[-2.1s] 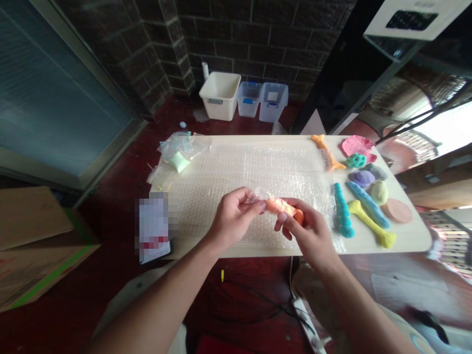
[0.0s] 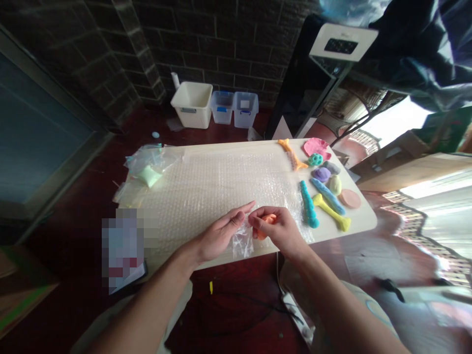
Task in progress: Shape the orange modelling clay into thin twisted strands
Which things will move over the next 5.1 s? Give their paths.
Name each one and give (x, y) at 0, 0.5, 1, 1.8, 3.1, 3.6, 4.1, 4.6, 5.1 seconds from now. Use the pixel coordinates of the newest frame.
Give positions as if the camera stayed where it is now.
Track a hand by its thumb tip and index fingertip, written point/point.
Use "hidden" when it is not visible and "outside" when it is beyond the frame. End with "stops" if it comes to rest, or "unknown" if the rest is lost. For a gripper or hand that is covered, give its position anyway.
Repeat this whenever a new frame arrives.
orange modelling clay lump: (265, 224) (262, 229) (272, 222) (272, 219) (302, 227) (283, 214) (206, 183) (191, 147) (207, 176)
small clear plastic wrapper: (243, 239) (236, 243) (246, 227) (246, 224) (279, 204) (258, 214) (187, 179) hidden hidden
left hand: (244, 210)/(256, 203) (247, 214)/(258, 217) (245, 219)/(237, 223) (240, 210)/(239, 222) (285, 213)/(278, 218) (256, 207)/(256, 215) (173, 201)/(185, 203) (173, 201)/(179, 202) (190, 190)/(201, 194)
right hand: (249, 218)/(250, 223) (248, 230)/(251, 234) (257, 218)/(261, 223) (256, 209)/(259, 218) (288, 209)/(285, 215) (270, 203)/(269, 208) (188, 169)/(198, 175) (171, 145)/(181, 140) (191, 159)/(196, 166)

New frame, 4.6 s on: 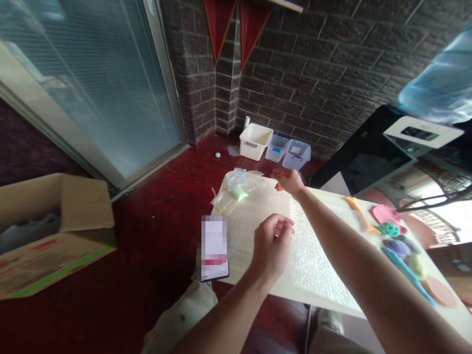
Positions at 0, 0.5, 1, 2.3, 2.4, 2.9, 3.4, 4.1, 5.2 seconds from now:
orange modelling clay lump: (281, 183) (306, 213) hidden (305, 275) (285, 235) (208, 172) (207, 191) hidden outside
clear plastic zip bags: (244, 181) (244, 181) (244, 181) (244, 181) (244, 181) (246, 179) (241, 167) (240, 183) (254, 188)
left hand: (290, 225)/(294, 228) (299, 221)/(301, 226) unknown
right hand: (268, 177)/(272, 174) (301, 197)/(295, 201) (314, 268)/(306, 237) (356, 251)/(339, 241) (329, 223)/(320, 218) (256, 178)/(259, 171) (248, 169)/(249, 172) (247, 189)/(240, 181) (326, 234)/(317, 215)

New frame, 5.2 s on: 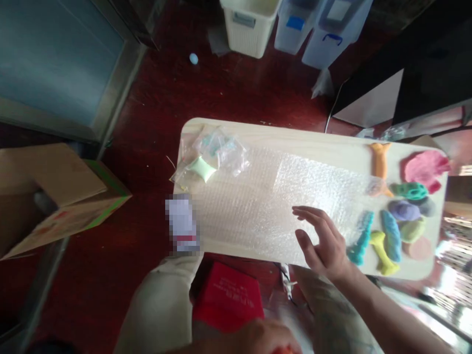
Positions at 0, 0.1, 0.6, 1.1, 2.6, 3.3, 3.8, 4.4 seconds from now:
orange modelling clay lump: (284, 350) (276, 336) (250, 291) (251, 325) (289, 263) (276, 255) (269, 256) (267, 260)
left hand: outside outside (266, 297)/(251, 302) (271, 320)/(260, 320) (297, 282)/(293, 262) (280, 252)/(283, 243) (277, 249)/(281, 249) (281, 250)/(282, 252)
right hand: (300, 232)/(294, 212) (297, 250)/(289, 234) (291, 280)/(282, 274) (286, 340)/(280, 308) (277, 257)/(276, 244) (271, 257)/(274, 242) (264, 264)/(272, 246) (268, 274)/(279, 255)

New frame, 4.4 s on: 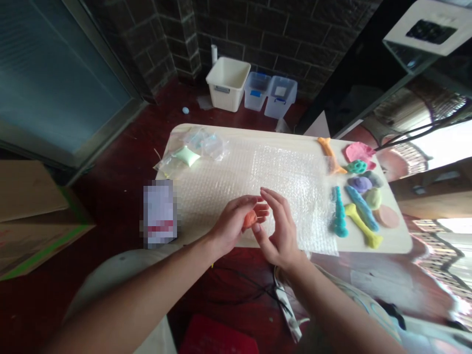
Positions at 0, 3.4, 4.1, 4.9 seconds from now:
orange modelling clay lump: (250, 218) (234, 259) (268, 255) (266, 290)
left hand: (261, 201)/(263, 209) (245, 229)/(244, 250) (248, 235)/(260, 239) (273, 268)/(275, 281)
right hand: (252, 227)/(258, 195) (270, 274)/(263, 244) (267, 235)/(266, 251) (281, 248)/(261, 258)

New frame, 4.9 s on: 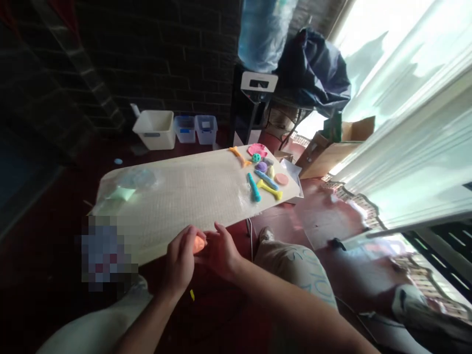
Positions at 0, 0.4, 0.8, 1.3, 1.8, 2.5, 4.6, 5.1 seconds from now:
orange modelling clay lump: (198, 244) (224, 230) (205, 229) (181, 228) (192, 225) hidden (178, 217) (199, 208)
left hand: (197, 227)/(206, 237) (224, 231)/(218, 213) unknown
right hand: (215, 222)/(200, 234) (222, 202)/(218, 216) (182, 254)/(191, 221) (207, 209)/(199, 216) (209, 205)/(197, 215) (197, 198)/(200, 212) (196, 198)/(185, 202) (201, 190)/(202, 204)

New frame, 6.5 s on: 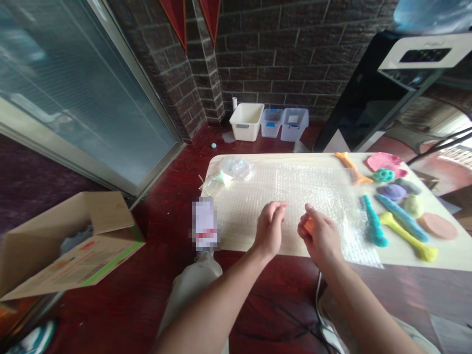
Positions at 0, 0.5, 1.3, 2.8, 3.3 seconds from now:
orange modelling clay lump: (309, 226) (276, 224) (314, 227) hidden (287, 240)
left hand: (286, 211)/(294, 206) (272, 200)/(278, 211) (323, 242)/(315, 212) unknown
right hand: (306, 204)/(305, 218) (281, 237)/(275, 212) (318, 210)/(294, 211) (285, 237)/(282, 205) (288, 231)/(282, 204)

